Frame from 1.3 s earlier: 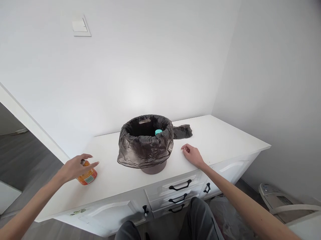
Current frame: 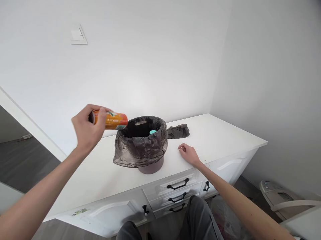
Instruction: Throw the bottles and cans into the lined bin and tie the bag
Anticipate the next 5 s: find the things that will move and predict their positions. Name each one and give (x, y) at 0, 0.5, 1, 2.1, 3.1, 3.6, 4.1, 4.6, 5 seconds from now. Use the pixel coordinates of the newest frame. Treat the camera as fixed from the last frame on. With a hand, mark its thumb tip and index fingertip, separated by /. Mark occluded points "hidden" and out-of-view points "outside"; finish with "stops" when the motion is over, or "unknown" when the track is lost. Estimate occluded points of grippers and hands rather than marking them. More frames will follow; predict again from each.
orange soda can: (109, 120) (139, 134) stops
translucent black trash bag: (141, 143) (141, 143) (141, 143) (141, 143) (141, 143) (141, 143) (139, 142) (137, 122) (135, 123)
left hand: (104, 112)/(108, 115) (136, 110)/(140, 111) (114, 167)/(111, 161) (115, 171)/(112, 165) (114, 174)/(112, 165) (113, 171)/(113, 162) (113, 130)/(119, 133) (108, 109)/(99, 100) (90, 120)/(73, 114)
right hand: (182, 150)/(179, 150) (182, 149)/(179, 149) (181, 150)/(179, 150) (181, 149)/(179, 149) (179, 148)/(177, 149) (176, 146)/(175, 147) (162, 123)/(161, 126) (170, 97)/(173, 98) (187, 106)/(192, 105)

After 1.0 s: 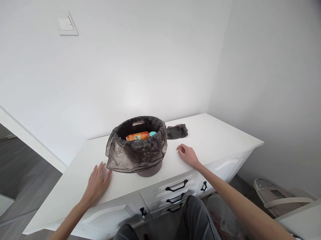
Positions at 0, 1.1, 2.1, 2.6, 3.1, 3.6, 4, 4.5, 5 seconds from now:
translucent black trash bag: (137, 147) (137, 147) (137, 147) (137, 147) (137, 145) (136, 124) (133, 125) (133, 120) (132, 115)
left hand: (109, 171)/(106, 164) (110, 175)/(107, 168) (109, 178)/(107, 168) (109, 175)/(108, 165) (109, 132)/(115, 134) (103, 108)/(92, 98) (81, 122)/(61, 114) unknown
right hand: (180, 151)/(178, 151) (180, 150)/(178, 150) (178, 150)/(176, 150) (175, 148)/(174, 149) (162, 124)/(160, 127) (171, 97)/(174, 97) (190, 107)/(194, 106) unknown

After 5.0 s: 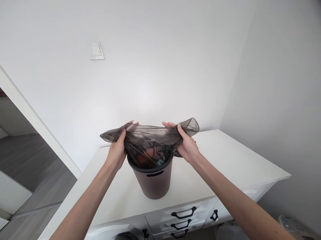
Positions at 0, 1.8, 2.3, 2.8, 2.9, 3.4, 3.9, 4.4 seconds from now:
translucent black trash bag: (150, 144) (156, 152) (156, 149) (158, 150) (156, 151) (152, 153) (153, 156) (150, 154)
left hand: (129, 128)/(133, 125) (158, 144)/(147, 128) (154, 137)/(156, 142) (156, 141)/(155, 147) (155, 134)/(158, 144) (150, 129)/(151, 136) (143, 126)/(141, 134) (136, 122)/(140, 128)
right hand: (178, 124)/(169, 125) (142, 126)/(140, 138) (156, 134)/(161, 143) (161, 128)/(162, 128) (160, 128)/(161, 130) (157, 142)/(153, 138) (167, 161)/(163, 158) (148, 147)/(157, 149)

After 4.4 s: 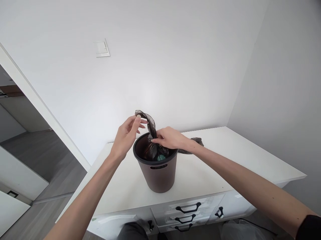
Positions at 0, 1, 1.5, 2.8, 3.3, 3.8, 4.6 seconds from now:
translucent black trash bag: (155, 149) (160, 123) hidden hidden (219, 158) stops
mauve plastic waste bin: (157, 167) (159, 158) (156, 154) stops
left hand: (141, 117)/(145, 123) (154, 156)/(151, 153) (155, 154)/(153, 153) (134, 170)/(132, 169) (139, 172)/(132, 167) stops
right hand: (153, 142)/(161, 143) (163, 99)/(166, 106) unknown

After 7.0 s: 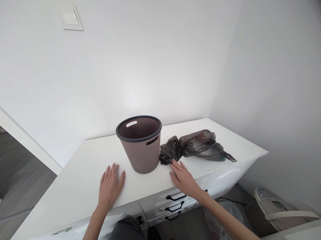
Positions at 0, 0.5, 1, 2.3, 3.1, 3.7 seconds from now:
translucent black trash bag: (171, 151) (176, 197) (184, 217) (189, 234) outside outside
left hand: (123, 172)/(118, 166) (141, 187)/(144, 175) (163, 204)/(162, 215) (119, 187)/(126, 155) (157, 229)/outside outside
right hand: (171, 170)/(167, 163) (202, 190)/(192, 186) (214, 187)/(200, 170) (232, 222)/outside outside (213, 211)/outside

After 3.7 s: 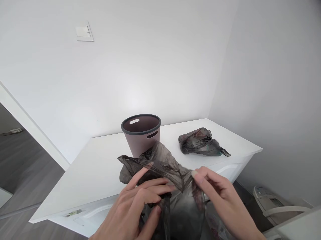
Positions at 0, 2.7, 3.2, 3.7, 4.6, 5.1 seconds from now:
translucent black trash bag: (168, 187) (155, 130) (132, 120) (132, 109) (147, 120) (145, 119)
left hand: (152, 204)/(161, 205) (135, 128)/(135, 113) (122, 120)/(116, 108) (122, 116)/(116, 106) (132, 106)/(136, 116) (126, 126)/(128, 128)
right hand: (192, 174)/(198, 199) (160, 121)/(149, 119) (140, 106)/(135, 107) unknown

